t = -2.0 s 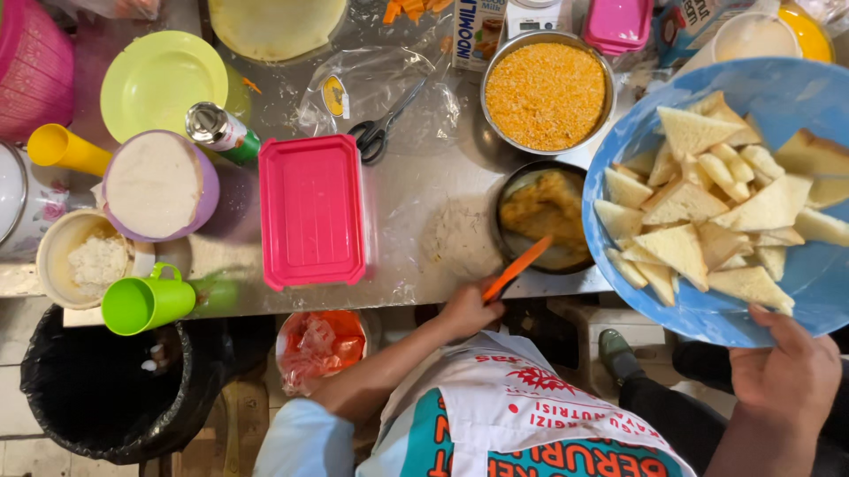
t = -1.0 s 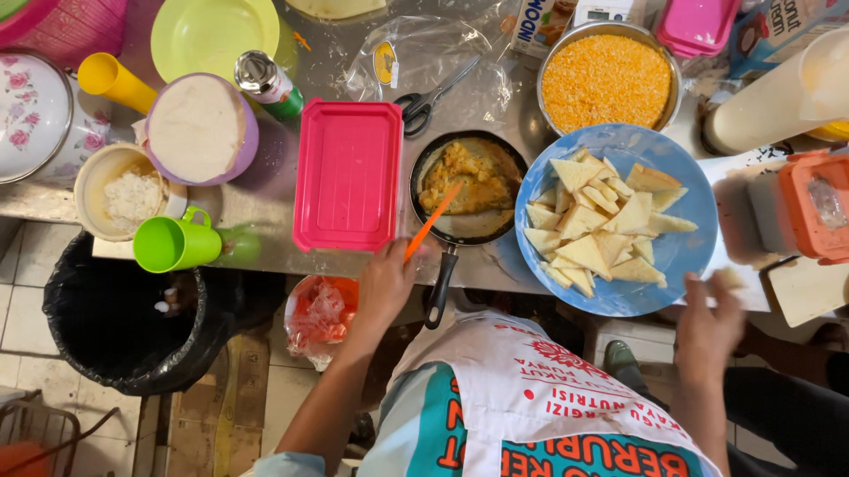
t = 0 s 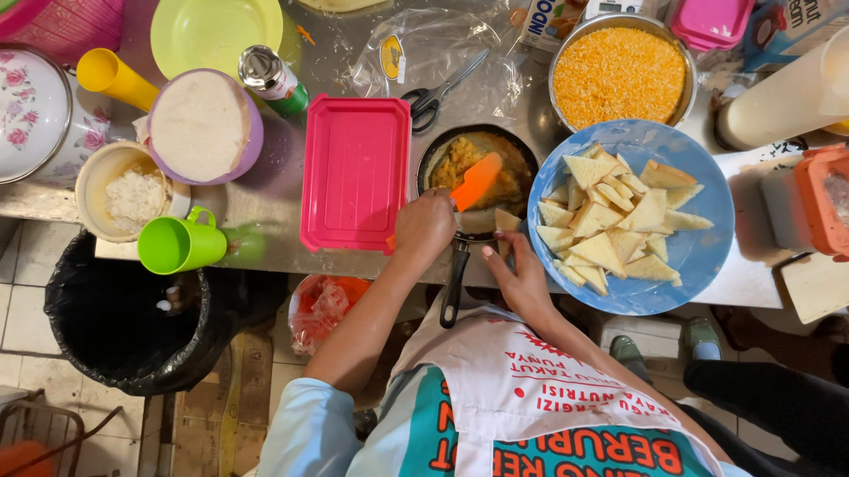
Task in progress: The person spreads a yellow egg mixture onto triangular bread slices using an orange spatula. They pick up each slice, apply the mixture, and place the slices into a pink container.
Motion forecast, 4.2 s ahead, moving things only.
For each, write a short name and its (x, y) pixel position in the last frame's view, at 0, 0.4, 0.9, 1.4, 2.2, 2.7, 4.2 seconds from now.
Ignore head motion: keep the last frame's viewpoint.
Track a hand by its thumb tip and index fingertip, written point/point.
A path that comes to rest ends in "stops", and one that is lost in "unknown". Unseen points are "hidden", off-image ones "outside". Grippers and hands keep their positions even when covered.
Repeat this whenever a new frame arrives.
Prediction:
small black frying pan with yellow mixture: (478, 182) (468, 171) (467, 172) (467, 173) (465, 171) (470, 173) (457, 169)
orange spatula: (462, 196) (461, 187) (470, 199) (454, 189) (454, 200) (453, 196) (446, 216)
left hand: (451, 206)/(446, 206) (451, 197)/(449, 204) (455, 205)/(455, 211) (444, 204)/(442, 201) (442, 213)/(444, 215) (438, 200)/(440, 199) (428, 225)/(433, 228)
right hand: (485, 250)/(495, 235) (475, 235)/(488, 218) (480, 243)/(486, 227) (483, 244)/(489, 225) (485, 251)/(486, 230) (485, 251)/(488, 230) (500, 246)/(496, 231)

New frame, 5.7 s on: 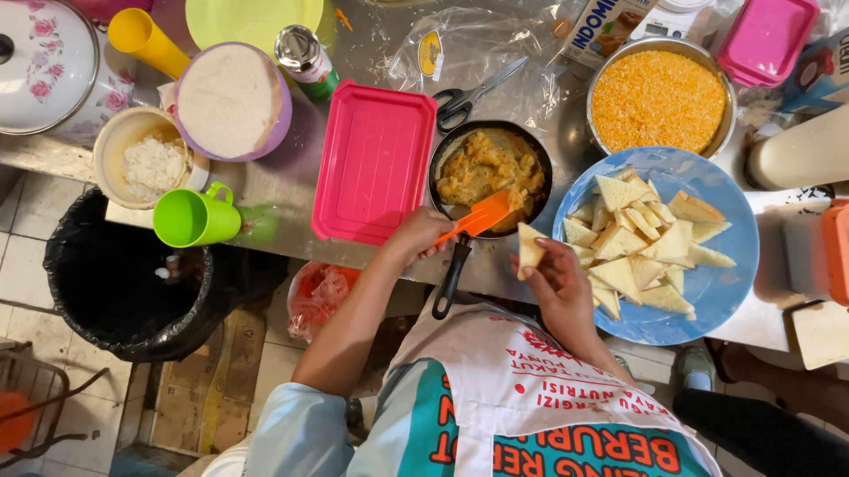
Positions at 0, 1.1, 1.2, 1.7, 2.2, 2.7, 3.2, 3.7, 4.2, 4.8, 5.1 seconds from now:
orange spatula: (472, 223) (522, 208) (521, 206) (501, 206) (498, 192) (516, 200) (520, 202) (538, 186) (524, 205) (528, 219) (529, 220)
triangular bread slice: (529, 246) (566, 158) (567, 158) (563, 197) (567, 208) (566, 217) (570, 219) (586, 208) (598, 195) (595, 187) (596, 186)
left hand: (454, 227)/(455, 239) (489, 266)/(503, 231) (484, 260)/(497, 228) (454, 248)/(478, 224) (450, 236)/(474, 213) (463, 242)/(492, 221) (466, 243)/(491, 222) (473, 235)/(507, 215) (485, 247)/(498, 222) (468, 257)/(496, 241) (468, 261)/(501, 243)
right hand: (526, 271)/(537, 241) (566, 187)/(581, 166) (570, 187)/(577, 168) (577, 205)/(574, 191) (577, 213)/(572, 193) (575, 216)/(572, 193) (584, 213)/(576, 192) (602, 210)/(588, 184) (613, 210)/(598, 179) (610, 207)/(606, 186) (610, 206)/(610, 185)

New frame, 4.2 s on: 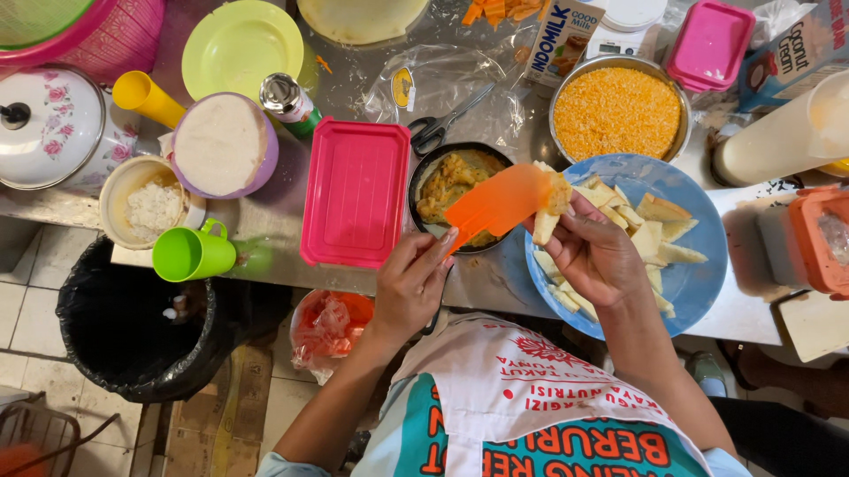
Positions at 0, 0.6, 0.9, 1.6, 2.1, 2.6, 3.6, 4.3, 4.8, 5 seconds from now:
orange spatula: (480, 213) (480, 226) (481, 226) (485, 224) (469, 202) (467, 199) (460, 220) (451, 218) (464, 230) (465, 232)
triangular bread slice: (552, 200) (550, 194) (551, 192) (560, 189) (539, 217) (531, 215) (540, 195) (536, 196) (546, 207) (550, 206)
left hand: (449, 256)/(456, 231) (429, 265)/(453, 248) (428, 268)/(457, 250) (439, 268)/(459, 249) (435, 247)/(447, 226) (428, 243)/(442, 220) (441, 236)/(445, 222) (436, 249)/(444, 226) (447, 247)/(451, 232) (447, 247)/(450, 235)
right hand: (566, 213)/(551, 185) (565, 210)/(560, 191) (566, 210)/(564, 190) (576, 209)/(579, 192) (555, 218)/(545, 185) (553, 216)/(547, 190) (556, 197)/(551, 175) (552, 199)/(548, 180) (559, 209)/(557, 189) (565, 212)/(563, 192)

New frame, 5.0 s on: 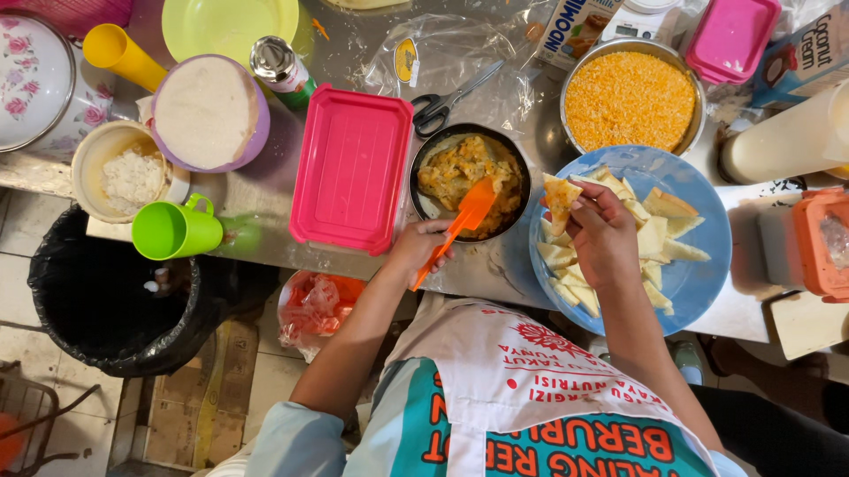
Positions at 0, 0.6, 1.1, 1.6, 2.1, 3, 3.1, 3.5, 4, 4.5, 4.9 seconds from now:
orange spatula: (466, 219) (496, 198) (511, 209) (489, 215) (489, 215) (483, 213) (483, 215) (480, 209) (466, 204) (481, 220) (480, 224)
triangular bread slice: (558, 197) (555, 178) (560, 168) (548, 153) (538, 151) (540, 153) (540, 153) (545, 153) (554, 152) (547, 152) (537, 157)
left hand: (447, 234)/(449, 220) (465, 238)/(476, 204) (463, 260)/(486, 227) (448, 269)/(475, 239) (446, 276)/(476, 245) (437, 265)/(463, 244) (438, 268)/(465, 245) (442, 256)/(466, 240) (432, 256)/(457, 241) (436, 266)/(462, 250) (436, 274)/(461, 253)
right hand: (574, 204)/(573, 183) (571, 189)/(576, 165) (574, 182)/(579, 155) (567, 173)/(569, 153) (555, 168)/(560, 143) (556, 171)/(563, 150) (556, 172)/(563, 151) (560, 171)/(568, 151) (569, 164)/(576, 140) (565, 171)/(572, 150) (554, 174)/(561, 154)

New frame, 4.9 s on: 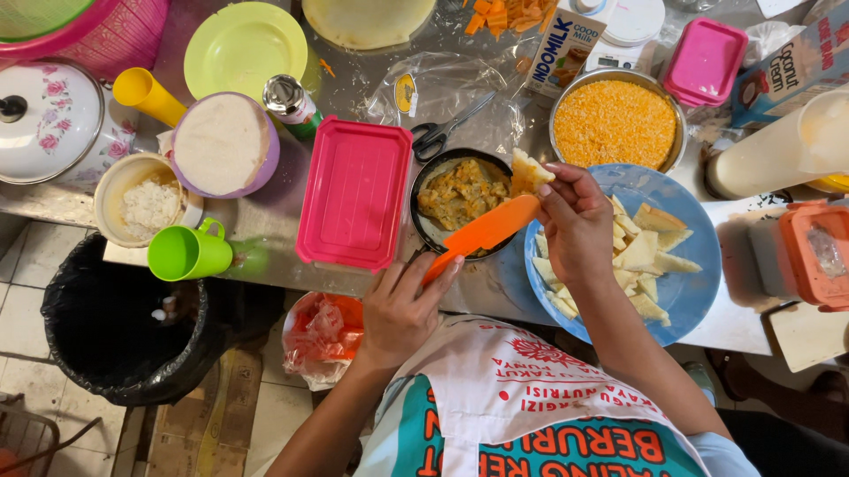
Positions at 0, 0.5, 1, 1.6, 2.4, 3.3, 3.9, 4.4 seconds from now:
orange spatula: (475, 236) (472, 230) (450, 224) (435, 219) (490, 252) (492, 250) (490, 244) (480, 230)
triangular bread slice: (528, 175) (535, 174) (527, 176) (517, 179) (541, 177) (541, 183) (538, 184) (530, 211)
left hand: (435, 283)/(458, 263) (427, 273)/(452, 259) (415, 272)/(438, 257) (407, 268)/(428, 250) (448, 291)/(464, 278) (456, 295)/(467, 272) (445, 294)/(456, 269) (450, 280)/(457, 253)
right hand: (544, 190)/(551, 172) (547, 184)/(554, 164) (543, 184)/(549, 167) (533, 188)/(536, 171) (556, 189)/(567, 179) (557, 200)/(568, 193) (552, 207)/(562, 199) (550, 217)/(555, 204)

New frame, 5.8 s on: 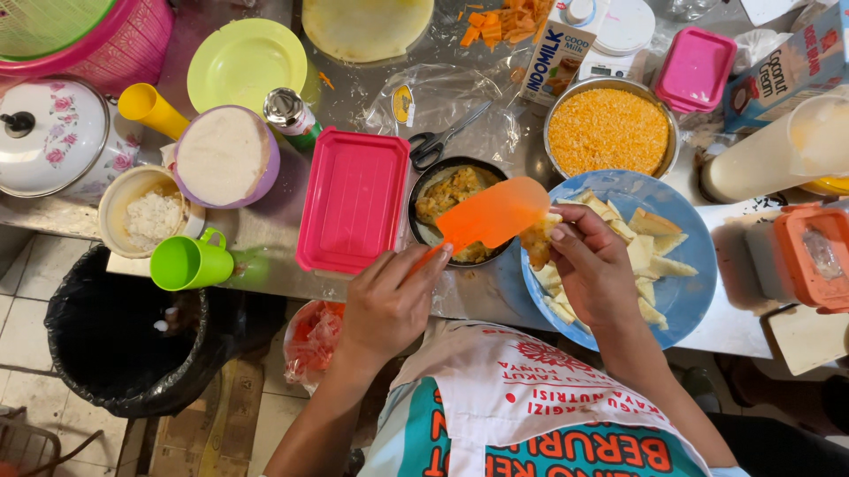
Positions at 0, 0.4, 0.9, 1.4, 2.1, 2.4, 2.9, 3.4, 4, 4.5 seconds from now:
orange spatula: (471, 224) (465, 224) (476, 225) (486, 230) (491, 230) (516, 260) (512, 241) (449, 210) (474, 208) (474, 208)
triangular bread slice: (539, 237) (540, 234) (549, 238) (561, 236) (574, 209) (581, 205) (583, 206) (583, 249) (548, 291) (527, 277)
left hand: (431, 269)/(449, 253) (426, 274)/(445, 257) (438, 272)/(455, 259) (451, 269)/(463, 258) (457, 270)/(471, 256) (466, 292)/(485, 276) (469, 278)/(489, 269) (438, 256)/(441, 231) (534, 263)/(554, 269) (503, 257)/(527, 258)
right hand: (558, 234)/(551, 213) (560, 230)/(557, 211) (567, 236)/(554, 218) (578, 231)/(562, 211) (590, 219)/(594, 210) (594, 216)/(606, 213) (593, 232)/(601, 225) (603, 251)/(610, 244) (554, 288)/(554, 276) (633, 243)/(637, 228)

